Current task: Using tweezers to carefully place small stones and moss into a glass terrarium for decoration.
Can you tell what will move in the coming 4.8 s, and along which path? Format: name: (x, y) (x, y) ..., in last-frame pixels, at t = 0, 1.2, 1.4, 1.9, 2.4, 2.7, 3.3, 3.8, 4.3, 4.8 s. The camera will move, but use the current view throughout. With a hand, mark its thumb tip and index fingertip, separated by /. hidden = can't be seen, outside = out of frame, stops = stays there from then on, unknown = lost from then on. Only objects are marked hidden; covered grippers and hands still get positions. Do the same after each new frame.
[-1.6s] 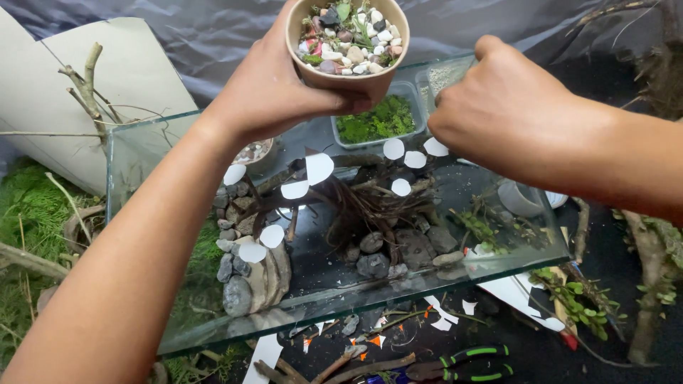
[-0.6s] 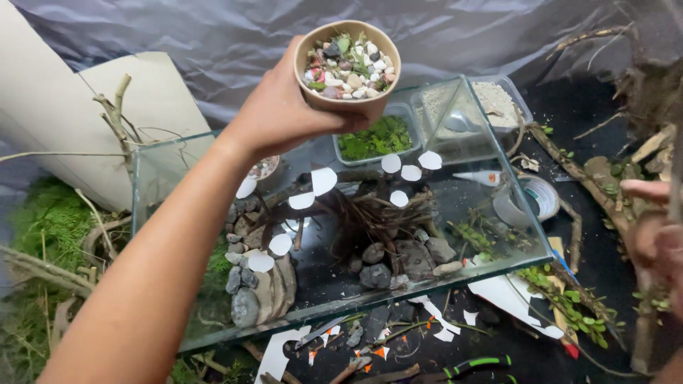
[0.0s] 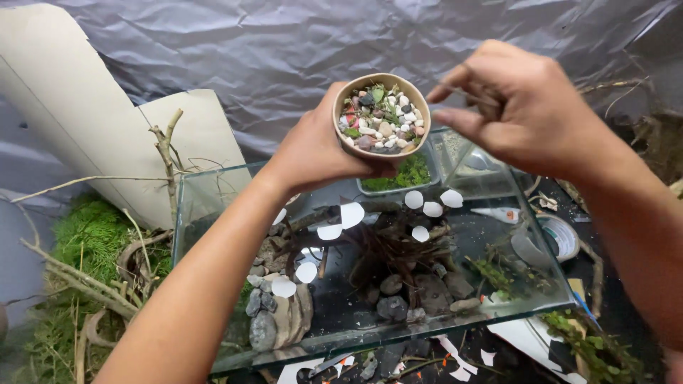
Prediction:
long bent-tip metal tweezers: (482, 98) (473, 101) (500, 98) (433, 80) (368, 114) (360, 104) (524, 80) (456, 117) (489, 85) (461, 84)
left hand: (389, 173)/(371, 88) (393, 170)/(374, 88) (392, 170)/(374, 89) (392, 173)/(374, 87) (396, 169)/(375, 86) (403, 164)/(377, 90) (392, 170)/(374, 89) stops
right hand: (441, 121)/(437, 100) (448, 131)/(453, 119) (463, 118)/(466, 110) (414, 110)/(405, 93) (393, 134)/(410, 126) (406, 121)/(404, 117) (458, 100)/(459, 95) (464, 143)/(465, 144) (492, 90)/(467, 98) (443, 113)/(450, 85)

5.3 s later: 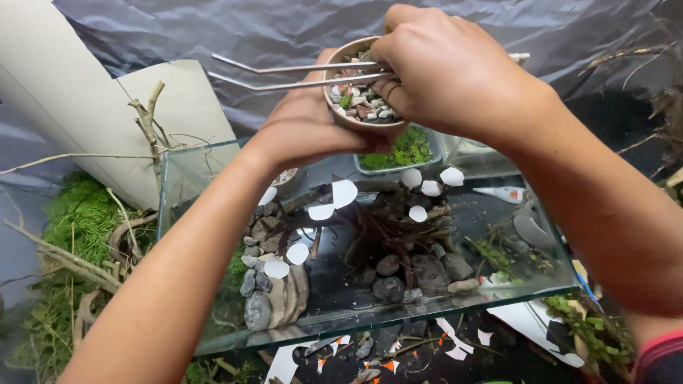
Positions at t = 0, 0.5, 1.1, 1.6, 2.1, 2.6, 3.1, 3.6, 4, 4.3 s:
paper cup of pebbles and moss: (363, 86) (362, 88) (374, 85) (376, 83) (375, 82) (373, 87) (369, 88) (373, 87) stops
long bent-tip metal tweezers: (363, 70) (362, 77) (375, 31) (432, 87) (472, 47) (377, 65) (367, 74) (378, 38) (438, 76) (456, 67)
right hand: (395, 91)/(394, 78) (400, 94)/(400, 84) (372, 61)/(398, 52) (452, 105)/(455, 103) (447, 65)/(450, 78) (415, 86)/(408, 79) (406, 93)/(402, 81) (388, 69)/(384, 54) (447, 97)/(453, 90) (449, 100)/(452, 96)

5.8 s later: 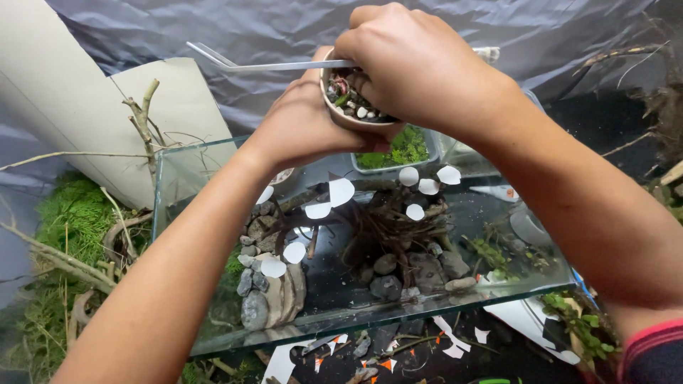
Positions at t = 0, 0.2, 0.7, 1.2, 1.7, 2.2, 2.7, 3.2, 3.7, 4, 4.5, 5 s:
paper cup of pebbles and moss: (359, 94) (359, 93) (358, 93) (362, 89) (360, 89) (373, 87) (372, 85) (375, 83) (374, 81) (375, 82) (374, 89) (370, 79)
long bent-tip metal tweezers: (336, 64) (340, 65) (330, 69) (338, 72) (342, 65) (442, 6) (415, 11) (439, 76) (469, 48) (451, 44) (407, 58) (402, 57)
left hand: (388, 148)/(373, 99) (389, 147)/(373, 92) (382, 148)/(383, 96) (383, 146)/(381, 70) (381, 143)/(388, 95) (383, 148)/(362, 52) (380, 148)/(359, 50) (384, 148)/(364, 54) (384, 147)/(363, 53) (383, 149)/(364, 54) (383, 156)/(361, 53) (371, 113)/(362, 52)
right hand: (365, 75)/(362, 70) (365, 76)/(367, 66) (360, 86)/(376, 82) (378, 81)/(379, 83) (370, 93)/(385, 87) (393, 21)/(402, 14) (365, 53)/(391, 36) (436, 91)/(458, 86) (451, 66)/(460, 71) (430, 70)/(440, 61) (428, 81)/(424, 54) (400, 130)/(399, 40)

